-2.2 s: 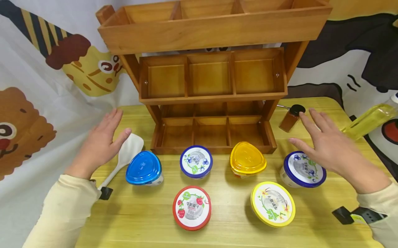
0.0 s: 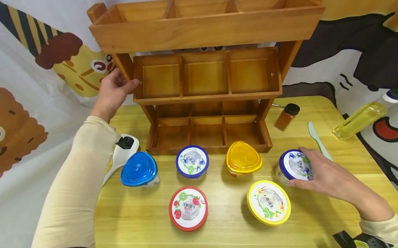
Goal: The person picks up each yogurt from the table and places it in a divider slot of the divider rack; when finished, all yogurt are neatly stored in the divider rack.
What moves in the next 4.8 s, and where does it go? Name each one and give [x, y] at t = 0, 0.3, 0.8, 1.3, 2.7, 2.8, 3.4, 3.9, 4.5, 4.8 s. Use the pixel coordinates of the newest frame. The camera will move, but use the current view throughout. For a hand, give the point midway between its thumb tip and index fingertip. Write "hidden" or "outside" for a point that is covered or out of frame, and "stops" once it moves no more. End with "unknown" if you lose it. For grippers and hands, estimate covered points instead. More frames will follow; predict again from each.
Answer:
blueberry yogurt cup with dark blue rim: [295, 168] [295, 168] [296, 168] [297, 165] [258, 122] [255, 122] [246, 125] stops
left hand: [135, 74] [135, 73] [135, 74] [134, 80] stops
right hand: [296, 165] [296, 166] [297, 164] [301, 161] [261, 117] [259, 116] [248, 121] [245, 122] [249, 120] [255, 122]

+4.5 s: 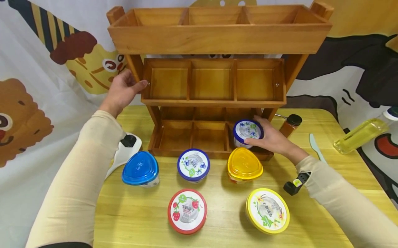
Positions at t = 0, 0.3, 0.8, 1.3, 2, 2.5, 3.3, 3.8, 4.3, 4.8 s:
right hand: [252, 128] [257, 130] [262, 135] [254, 155] [250, 162] [248, 162] [246, 162] [246, 163] [245, 163] [248, 158]

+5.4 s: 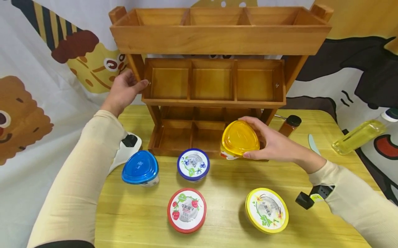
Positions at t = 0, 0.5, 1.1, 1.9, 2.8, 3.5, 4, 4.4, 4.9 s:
yogurt cup with yellow triangular lid: [239, 140] [227, 133] [216, 131] [208, 132] stops
right hand: [243, 137] [231, 128] [220, 126] [212, 128] [216, 126] [236, 135] [252, 152] [263, 168] [265, 188]

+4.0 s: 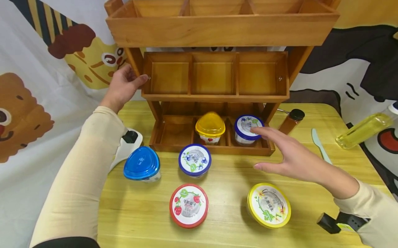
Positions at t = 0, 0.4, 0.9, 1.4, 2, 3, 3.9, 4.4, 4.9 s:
round yogurt cup with yellow rim: [269, 205] [269, 205] [269, 205] [269, 205] [268, 206] [267, 198] [237, 150] [207, 138] [185, 129]
right hand: [254, 147] [265, 163] [268, 184] [267, 198] [264, 203] [263, 198] [234, 147] [205, 133] [182, 124]

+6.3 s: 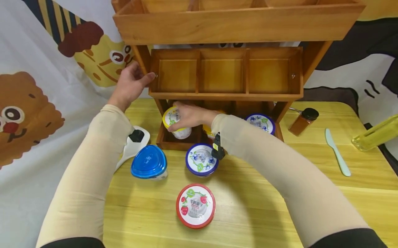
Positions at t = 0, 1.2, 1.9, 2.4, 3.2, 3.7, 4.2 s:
right hand: [171, 115] [172, 119] [174, 120] [184, 152] [210, 190] [212, 201] [203, 206]

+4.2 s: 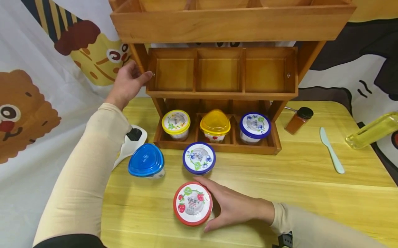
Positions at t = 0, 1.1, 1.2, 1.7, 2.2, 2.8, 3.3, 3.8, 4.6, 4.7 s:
strawberry yogurt cup with red rim: [193, 204] [194, 204] [197, 199] [225, 152] [260, 97] [280, 70] [278, 65] [274, 66] [274, 72] [274, 72]
right hand: [200, 203] [199, 203] [202, 198] [232, 152] [268, 101] [285, 74] [283, 66] stops

